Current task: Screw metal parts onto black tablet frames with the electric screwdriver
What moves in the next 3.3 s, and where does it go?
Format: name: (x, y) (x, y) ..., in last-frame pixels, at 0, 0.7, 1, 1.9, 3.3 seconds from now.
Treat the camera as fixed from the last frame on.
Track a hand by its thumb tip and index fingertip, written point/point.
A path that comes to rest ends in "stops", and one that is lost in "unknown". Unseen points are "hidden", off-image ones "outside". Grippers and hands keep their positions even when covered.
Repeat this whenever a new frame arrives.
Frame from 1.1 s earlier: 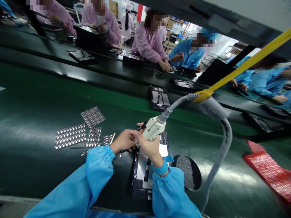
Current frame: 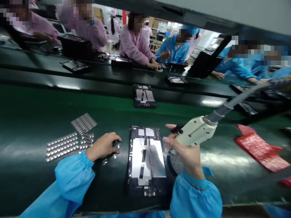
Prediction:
white electric screwdriver: (196, 132) (195, 142) (193, 142) (175, 127) (154, 122)
left hand: (117, 150)/(120, 142) (115, 148)/(114, 148) (120, 159)/(118, 155) (135, 160)/(139, 160) (139, 140)/(138, 138)
right hand: (163, 136)/(167, 126) (176, 139)/(179, 134) (175, 139)/(177, 136) (154, 130)/(157, 123) (137, 125)/(140, 119)

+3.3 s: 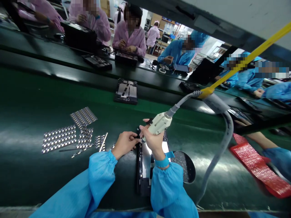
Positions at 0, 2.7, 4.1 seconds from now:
white electric screwdriver: (159, 124) (151, 126) (157, 141)
left hand: (141, 140)/(139, 137) (168, 127)/(166, 109) (123, 98)/(124, 97)
right hand: (141, 125)/(144, 119) (136, 133)/(141, 131) (146, 144)/(148, 140)

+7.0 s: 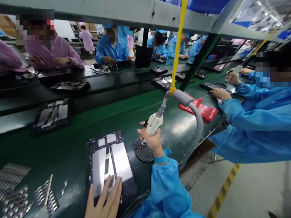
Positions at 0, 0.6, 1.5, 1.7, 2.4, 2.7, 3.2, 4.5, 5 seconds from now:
white electric screwdriver: (154, 124) (149, 124) (99, 127) (95, 129) (91, 132) (90, 135) (88, 139) (131, 121) (146, 122)
left hand: (121, 205)/(124, 184) (124, 193)/(135, 187) (94, 155)/(97, 156) (93, 155)/(96, 155) (94, 156)/(91, 156) (91, 157)/(91, 157) (89, 157)/(89, 158) (67, 181)/(67, 181) (65, 183)/(66, 184)
right hand: (138, 129)/(140, 124) (134, 129)/(137, 125) (74, 143)/(79, 131) (71, 145)/(75, 133) (72, 148)/(74, 137) (71, 150)/(71, 141) (69, 155)/(69, 147) (111, 136)/(114, 129) (132, 129)/(134, 123)

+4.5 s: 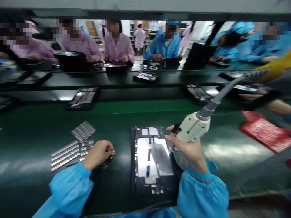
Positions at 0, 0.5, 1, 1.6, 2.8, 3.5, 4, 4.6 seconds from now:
white electric screwdriver: (193, 128) (199, 133) (197, 133) (180, 122) (145, 119) (142, 121) stops
black tablet frame: (152, 160) (152, 160) (152, 160) (152, 160) (152, 160) (152, 160) (152, 160) (146, 156)
left hand: (114, 152)/(112, 152) (111, 152)/(110, 154) (114, 151)/(113, 144) (114, 145)/(116, 145) (142, 170)/(147, 168) (142, 170)/(147, 167) (141, 171)/(147, 168) (150, 192)/(157, 185)
right hand: (165, 134)/(168, 128) (180, 134)/(182, 129) (178, 133)/(180, 131) (152, 129)/(154, 120) (128, 125)/(131, 118) (126, 127)/(129, 122) stops

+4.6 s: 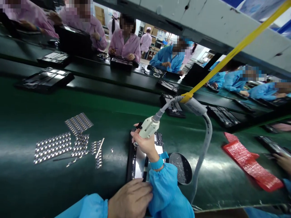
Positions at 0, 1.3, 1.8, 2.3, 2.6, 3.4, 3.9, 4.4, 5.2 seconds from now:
white electric screwdriver: (149, 128) (148, 144) (157, 143) (167, 143) (200, 144) (195, 146) (194, 145) (198, 138) (151, 128)
black tablet frame: (143, 162) (91, 88) stops
black tablet frame: (173, 105) (173, 105) (161, 104) (149, 118) (141, 145) (141, 163) (146, 164) stops
left hand: (148, 201)/(154, 193) (151, 115)/(153, 113) (160, 113)/(163, 109) (143, 130)/(149, 123) (129, 167)/(146, 156) (165, 198)/(167, 181) (150, 182)/(158, 177) (134, 149)/(132, 151) (133, 145)/(132, 143)
right hand: (132, 131)/(135, 125) (143, 149)/(144, 143) unknown

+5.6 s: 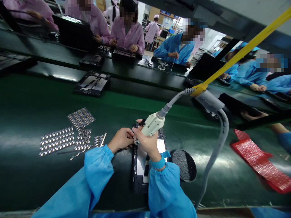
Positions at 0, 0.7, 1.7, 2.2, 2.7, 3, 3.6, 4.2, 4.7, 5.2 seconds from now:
white electric screwdriver: (153, 125) (151, 128) (217, 139) (210, 145) (205, 144) (213, 145) (164, 123) (160, 123) (157, 123) (155, 125)
left hand: (134, 141)/(134, 138) (133, 141)/(134, 138) (115, 145)/(113, 141) (115, 150)/(110, 149) (118, 154)/(115, 150) (121, 150)/(119, 147) (129, 145)/(132, 143) (134, 155)/(141, 147) (134, 154)/(141, 147) (130, 145)/(135, 141)
right hand: (133, 128)/(136, 122) (132, 131)/(134, 124) (184, 136)/(190, 131) (190, 140)/(193, 136) (187, 139)/(188, 136) (190, 139)/(193, 134) (146, 125)/(149, 119) (140, 125)/(144, 118) (138, 125)/(141, 120) (136, 128)/(139, 123)

